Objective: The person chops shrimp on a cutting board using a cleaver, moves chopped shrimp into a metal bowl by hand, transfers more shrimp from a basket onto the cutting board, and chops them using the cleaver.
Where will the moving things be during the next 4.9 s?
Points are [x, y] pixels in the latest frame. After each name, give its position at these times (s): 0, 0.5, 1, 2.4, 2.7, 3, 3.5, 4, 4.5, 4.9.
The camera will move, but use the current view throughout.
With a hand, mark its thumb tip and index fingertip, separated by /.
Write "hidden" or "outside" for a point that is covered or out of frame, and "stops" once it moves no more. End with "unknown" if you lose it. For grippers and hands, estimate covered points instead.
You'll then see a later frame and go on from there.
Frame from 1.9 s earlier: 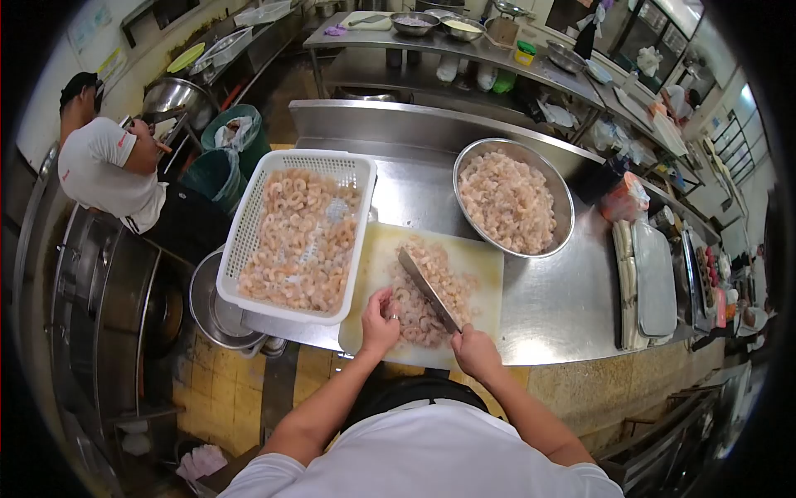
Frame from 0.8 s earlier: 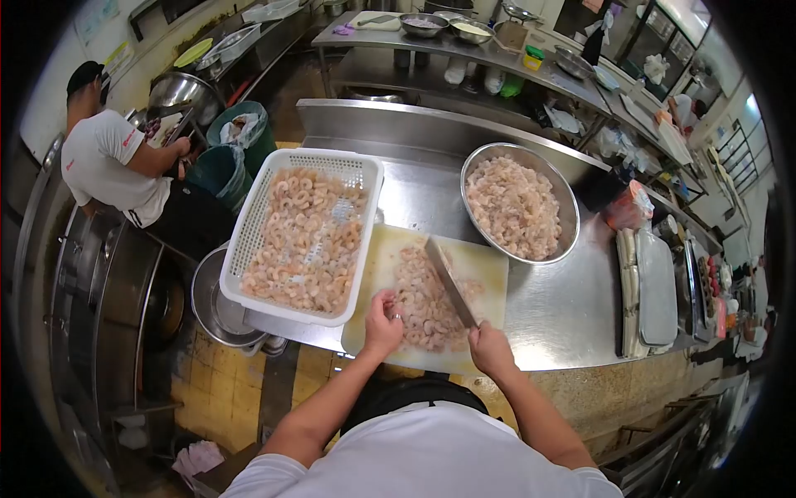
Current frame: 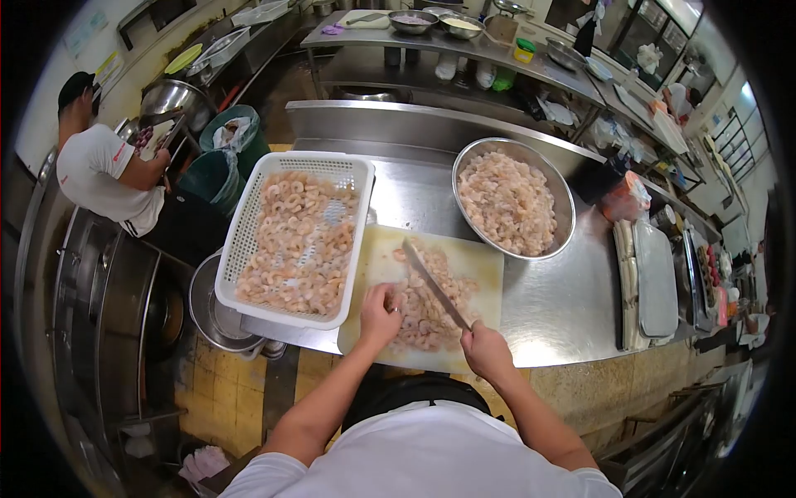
steel cleaver: [438, 289] [441, 297] [449, 286] [470, 280] [442, 288] [444, 275] [440, 290] [461, 278] [448, 291] [465, 292]
left hand: [396, 303]/[392, 286] [397, 312]/[389, 292] [396, 311]/[390, 293] [436, 319]/[403, 283] [424, 330]/[398, 295] [428, 342]/[397, 299] [425, 341]/[398, 299] [422, 338]/[398, 301] unknown

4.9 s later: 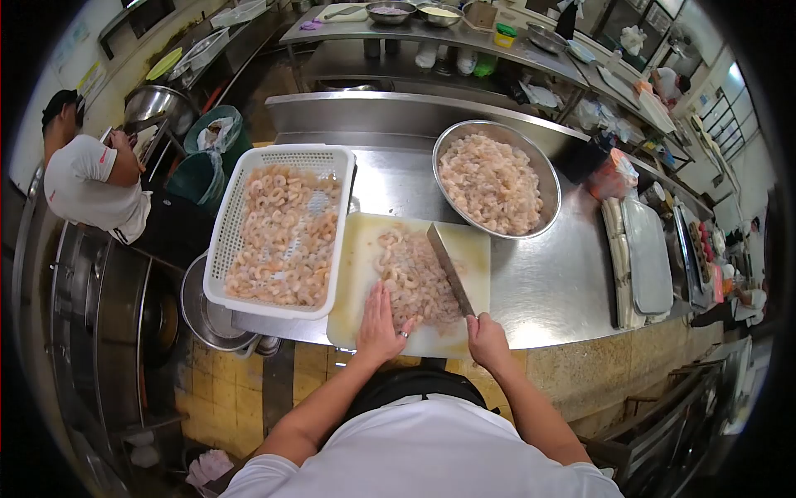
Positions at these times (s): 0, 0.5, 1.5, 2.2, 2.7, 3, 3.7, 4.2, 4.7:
steel cleaver: [451, 274] [424, 275] [419, 262] [413, 274] [412, 266] [409, 274] [411, 276] [412, 275] [409, 270]
left hand: [411, 323]/[384, 288] [405, 316]/[379, 286] [404, 315]/[378, 287] [400, 315]/[374, 288] [399, 315]/[371, 286] [416, 331]/[377, 288] [416, 330]/[383, 287] [407, 328]/[380, 292] [396, 332]/[375, 297]
right hand: [469, 315]/[477, 326] [447, 316]/[456, 326] [448, 310]/[458, 323] [440, 313]/[451, 323] [442, 314]/[454, 324] [435, 316]/[447, 324] [435, 316]/[445, 324] [433, 317]/[441, 328] [427, 315]/[435, 325]

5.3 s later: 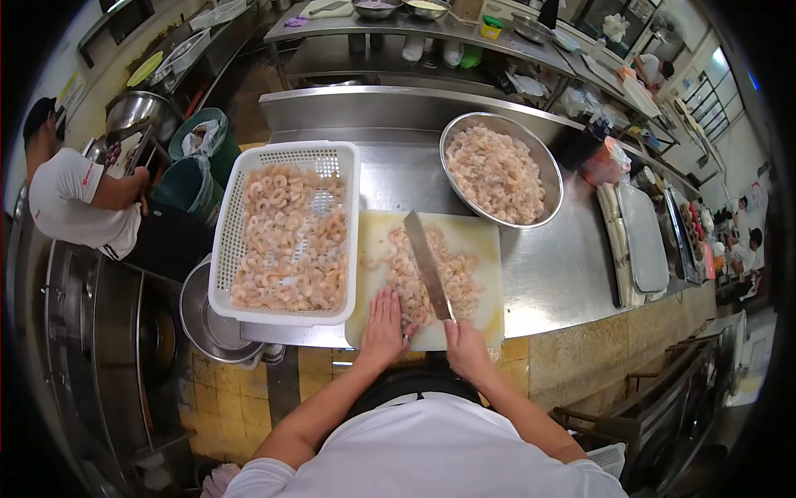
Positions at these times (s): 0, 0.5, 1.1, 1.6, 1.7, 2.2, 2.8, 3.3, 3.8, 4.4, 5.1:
steel cleaver: [430, 270] [434, 269] [432, 271] [431, 271] [431, 262] [424, 276] [446, 269] [437, 244] [430, 280] [441, 263] [444, 263]
left hand: [414, 325]/[392, 292] [402, 287]/[383, 263] [408, 287]/[401, 276] [399, 288]/[388, 278] [399, 286]/[388, 276] [395, 289]/[387, 277] [398, 273]/[389, 261] [408, 291]/[392, 272] [400, 295]/[384, 275] [389, 274]/[379, 264] [393, 273]/[386, 260]
right hand: [446, 320]/[451, 331] [455, 311]/[462, 322] [461, 308]/[471, 318] [463, 309]/[473, 319] [467, 309]/[476, 321] [460, 316]/[470, 325] [479, 311]/[487, 323] [468, 296]/[476, 307] [466, 316]/[477, 323] [477, 312]/[486, 322] [476, 304]/[484, 317]

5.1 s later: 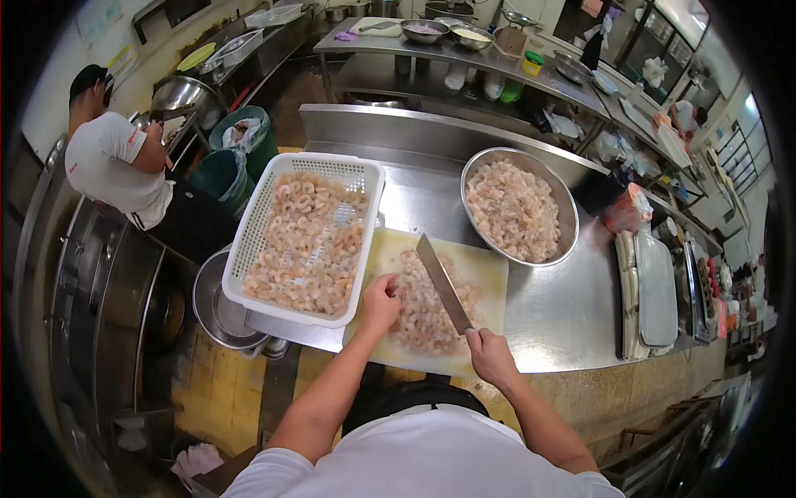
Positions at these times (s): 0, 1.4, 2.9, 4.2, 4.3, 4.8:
steel cleaver: [445, 288] [438, 302] [453, 284] [431, 294] [432, 290] [445, 286]
left hand: [398, 291]/[394, 278] [384, 308]/[382, 293] [401, 318]/[395, 303] [419, 353]/[414, 329] [417, 351]/[416, 334] [423, 324]/[417, 319]
right hand: [469, 332]/[476, 346] [467, 339]/[479, 347] [472, 334]/[477, 349] [454, 335]/[462, 346] [455, 331]/[463, 341] [466, 338]/[472, 352]

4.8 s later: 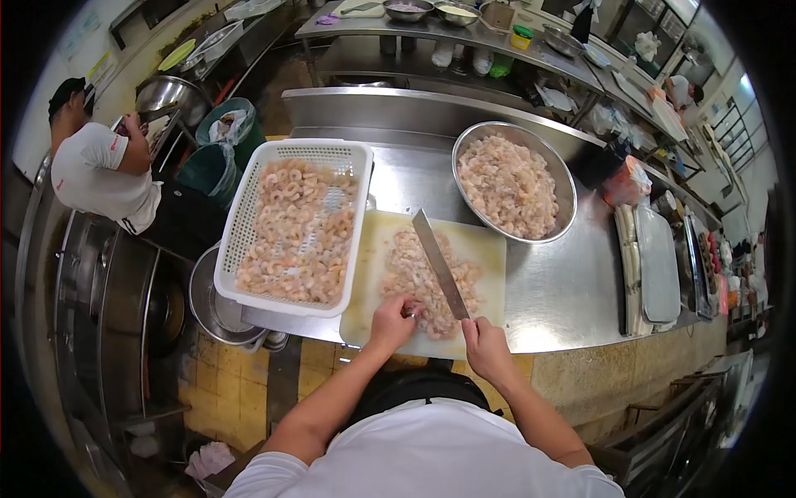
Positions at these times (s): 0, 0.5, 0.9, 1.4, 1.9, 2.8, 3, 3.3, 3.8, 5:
steel cleaver: [440, 268] [431, 269] [427, 271] [419, 277] [434, 276] [426, 280] [422, 288] [452, 269] [470, 267] [423, 272]
left hand: [421, 307]/[414, 302] [413, 309]/[407, 303] [411, 312]/[405, 303] [410, 314]/[402, 303] [411, 311]/[403, 301] [410, 312]/[402, 302] [409, 312]/[401, 303] [428, 332]/[424, 325] [445, 327]/[446, 321] [399, 307]/[393, 291]
right hand: [465, 321]/[472, 335] [452, 324]/[459, 338] [449, 324]/[456, 338] [444, 325]/[452, 336] [456, 317]/[463, 328] [452, 327]/[461, 340] [444, 331]/[453, 342] [475, 321]/[479, 335] [489, 320]/[492, 336] [446, 324]/[454, 339]

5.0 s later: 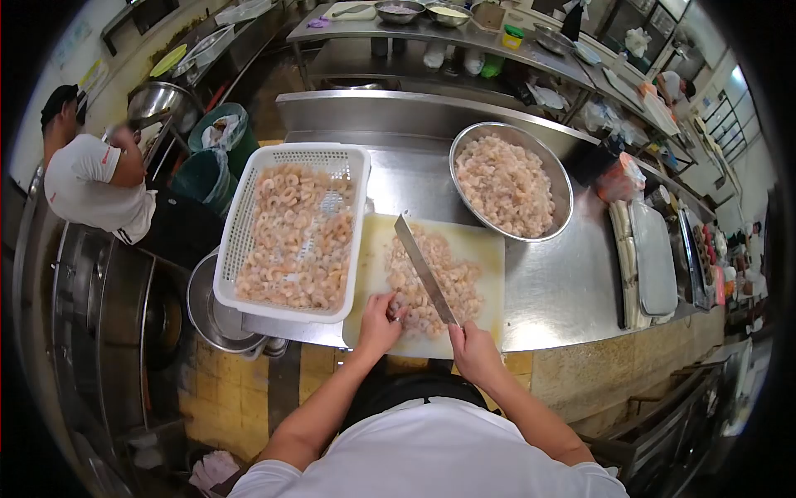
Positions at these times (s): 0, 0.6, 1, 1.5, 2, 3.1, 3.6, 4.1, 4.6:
steel cleaver: [425, 274] [422, 279] [431, 293] [431, 281] [439, 279] [430, 274] [432, 276] [444, 267] [426, 289]
right hand: [450, 325]/[458, 339] [446, 322]/[454, 333] [450, 336]/[456, 348] [445, 329]/[451, 341] [452, 330]/[456, 346] [453, 317]/[462, 328] [457, 325]/[465, 336] [467, 323]/[474, 337] [455, 335]/[464, 345]

